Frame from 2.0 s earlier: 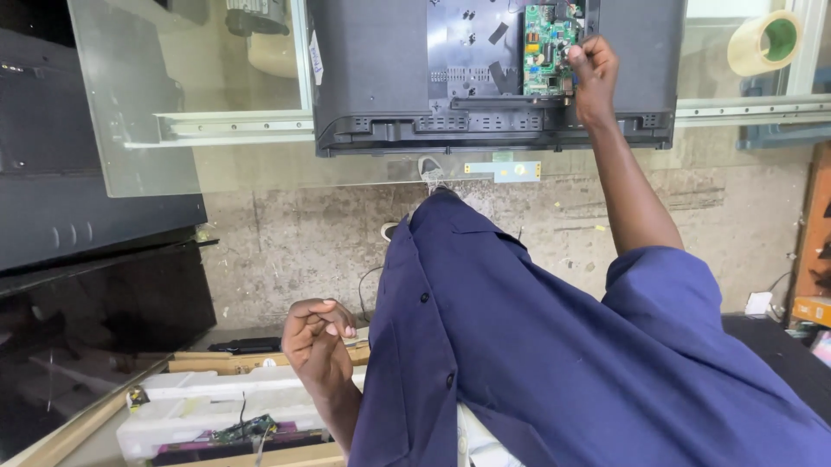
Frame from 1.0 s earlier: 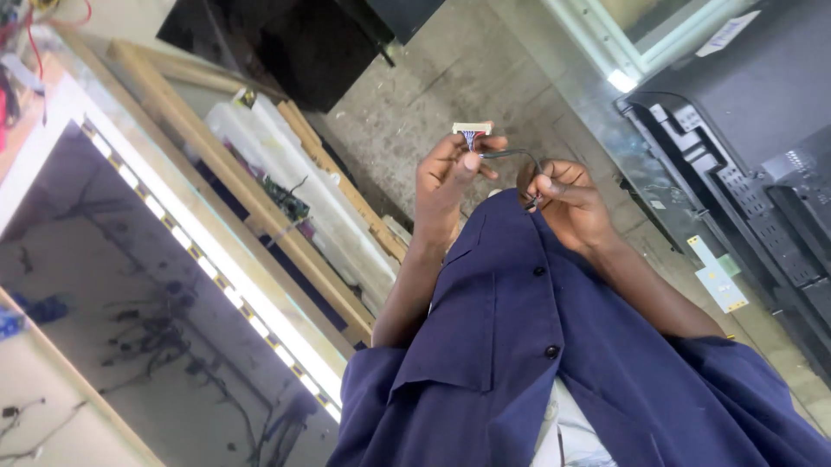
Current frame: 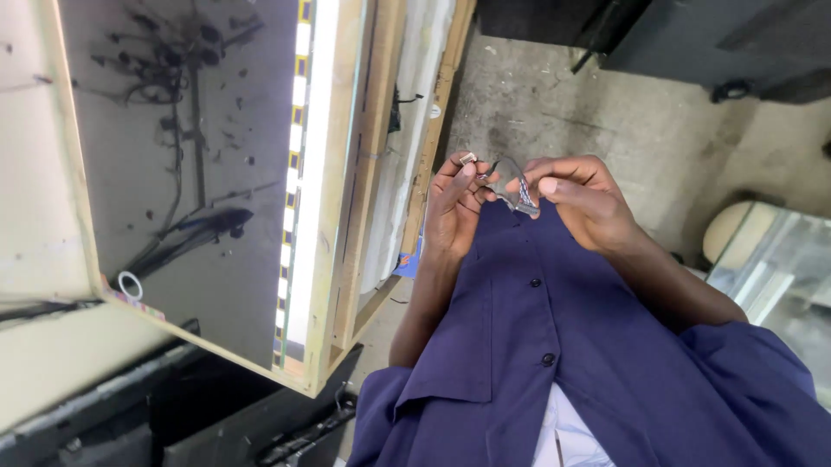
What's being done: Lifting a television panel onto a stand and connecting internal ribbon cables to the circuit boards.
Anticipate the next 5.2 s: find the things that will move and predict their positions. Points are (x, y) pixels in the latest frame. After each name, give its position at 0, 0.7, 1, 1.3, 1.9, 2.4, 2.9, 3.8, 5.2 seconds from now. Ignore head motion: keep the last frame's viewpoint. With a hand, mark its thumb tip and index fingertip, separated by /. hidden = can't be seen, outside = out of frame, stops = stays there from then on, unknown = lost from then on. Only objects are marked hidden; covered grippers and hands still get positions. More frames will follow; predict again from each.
black cable with white connector: (506, 160) (269, 78) (215, 82) (167, 36) (130, 61) (119, 109) (82, 123) outside hidden
left hand: (470, 169)/(473, 158) (258, 150)/(257, 140) (200, 136)/(184, 127) (172, 100)/(146, 94) (156, 118)/(150, 124) (130, 154)/(124, 160) (128, 132)/(110, 135) (251, 213)/(250, 202) (226, 191)/(225, 182)
right hand: (545, 184)/(521, 181) (317, 50)/(298, 83) (208, 29)/(224, 44) outside outside/(66, 17) (101, 69)/(128, 74) (110, 135)/(126, 140) outside unknown

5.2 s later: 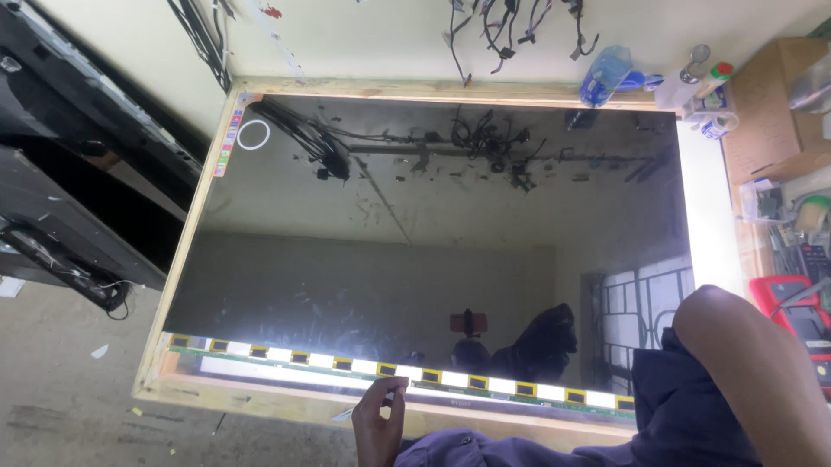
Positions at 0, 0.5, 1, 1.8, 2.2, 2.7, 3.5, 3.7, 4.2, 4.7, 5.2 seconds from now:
left hand: (397, 390)/(406, 383) (398, 388)/(407, 380) (396, 387)/(406, 380) (370, 381)/(379, 373) (373, 398)/(378, 382) (372, 394)/(379, 384) (368, 389)/(378, 384) (367, 391)/(377, 385) (368, 390)/(377, 390) (371, 390)/(378, 385) (377, 391)/(385, 387)

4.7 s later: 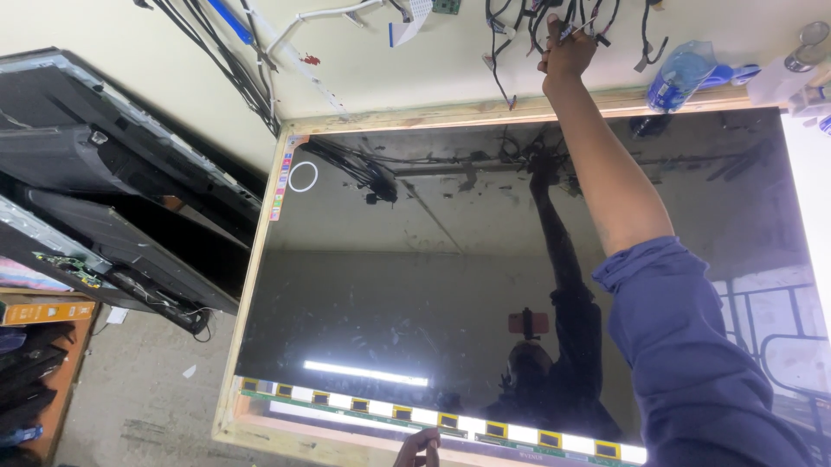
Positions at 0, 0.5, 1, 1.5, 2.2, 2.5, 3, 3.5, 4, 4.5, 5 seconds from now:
black cable with orange-tipped connector: hidden hidden hidden hidden hidden hidden (516, 258) outside outside outside outside
left hand: (432, 442)/(440, 436) (439, 441)/(448, 436) (436, 446)/(442, 435) (435, 445)/(442, 432) (434, 454)/(440, 438) (432, 454)/(440, 439) (431, 457)/(443, 450) outside outside outside outside
right hand: (553, 17)/(553, 34) outside outside (543, 61)/(536, 54) outside (571, 10)/(546, 2) (504, 257)/(479, 245) outside outside outside outside

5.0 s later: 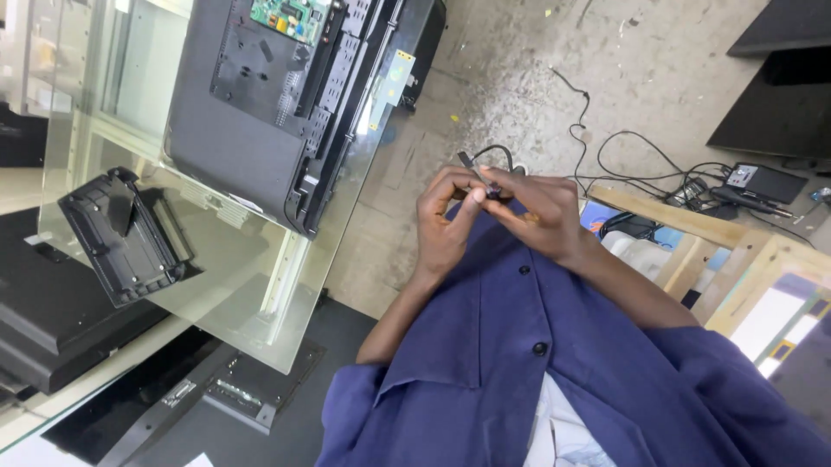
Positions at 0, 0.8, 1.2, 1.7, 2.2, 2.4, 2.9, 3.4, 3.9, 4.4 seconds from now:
black cable with orange-tipped connector: (496, 149) (333, 82) (341, 10) (307, 37) (312, 48) (316, 45) outside (294, 12) stops
left hand: (481, 191)/(486, 189) (327, 89)/(336, 84) (286, 87)/(291, 80) (304, 27)/(283, 14) (299, 35)/(293, 27) (293, 28)/(288, 21) (285, 22)/(282, 18) (298, 22)/(291, 18) stops
right hand: (479, 201)/(478, 173) (327, 77)/(321, 72) (328, 5)/outside outside (303, 20)/(305, 13) (323, 32)/(325, 28) outside outside outside/(289, 2) outside/(292, 0)

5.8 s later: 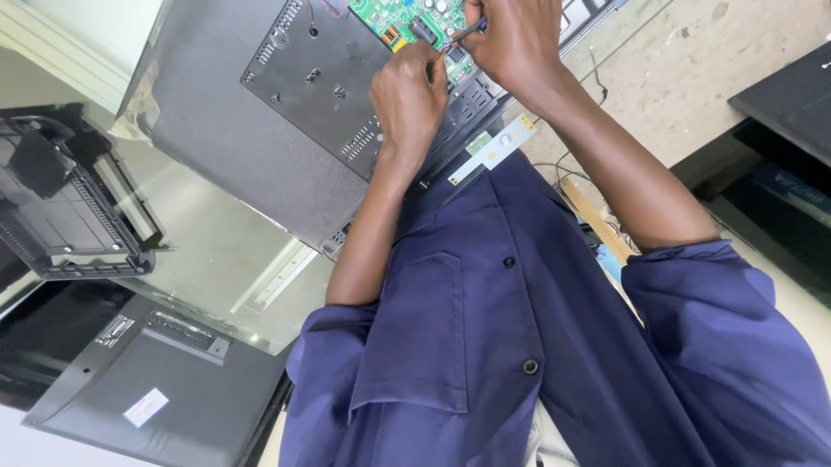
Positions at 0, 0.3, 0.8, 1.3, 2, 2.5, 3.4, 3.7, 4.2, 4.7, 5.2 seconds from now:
black cable with orange-tipped connector: (467, 31) (466, 33) (463, 34) (466, 32) (451, 69) (407, 113) (405, 109) (406, 108) (413, 118) stops
left hand: (438, 58)/(433, 67) (426, 60)/(433, 72) (427, 62)/(429, 77) (442, 55)/(436, 62) (443, 89)/(434, 89) (404, 140)/(404, 138) (415, 122)/(418, 120) (416, 124)/(416, 124) (421, 133)/(418, 136) (417, 136)/(412, 134) (415, 133)/(405, 134)
right hand: (467, 31)/(479, 26) (464, 32)/(481, 28) (475, 32)/(481, 26) (486, 30)/(487, 32) (471, 63)/(458, 49) (454, 110)/(451, 73) (531, 188)/(526, 181) (522, 184)/(513, 178) (441, 167)/(447, 153) (424, 163)/(436, 153) (410, 169)/(436, 145)

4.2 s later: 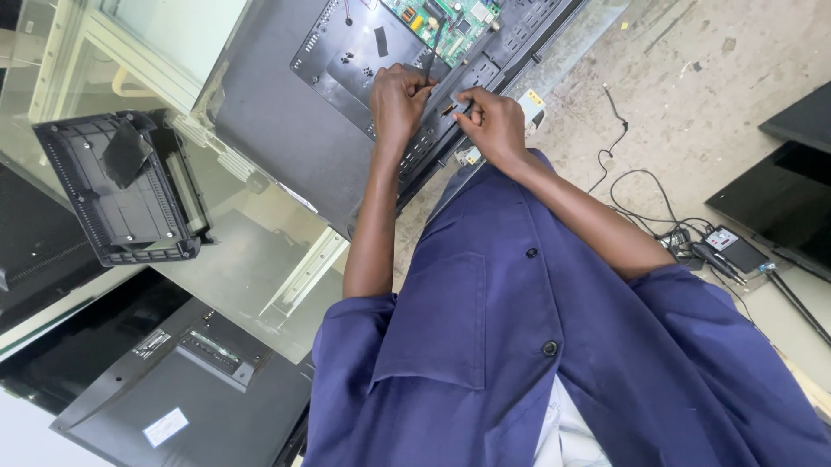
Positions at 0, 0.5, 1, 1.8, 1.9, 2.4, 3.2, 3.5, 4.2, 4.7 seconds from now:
black cable with orange-tipped connector: (428, 67) (424, 70) (426, 73) (427, 74) (427, 75) (425, 81) (427, 90) (431, 96) (456, 97) (472, 88)
left hand: (436, 85)/(433, 85) (432, 88)/(428, 83) (432, 89)/(422, 88) (420, 88)/(424, 83) (417, 89)/(422, 85) (423, 127)/(429, 128) (432, 130)/(439, 119) (444, 120)/(454, 123) (478, 135)/(486, 137) (502, 155)/(490, 146)
right hand: (455, 114)/(459, 98) (440, 116)/(450, 103) (427, 123)/(451, 98) (440, 115)/(445, 117) (444, 117)/(448, 126) (432, 123)/(442, 122) (455, 128)/(448, 109) (459, 131)/(453, 116) (475, 122)/(474, 124) (510, 104)/(508, 108)

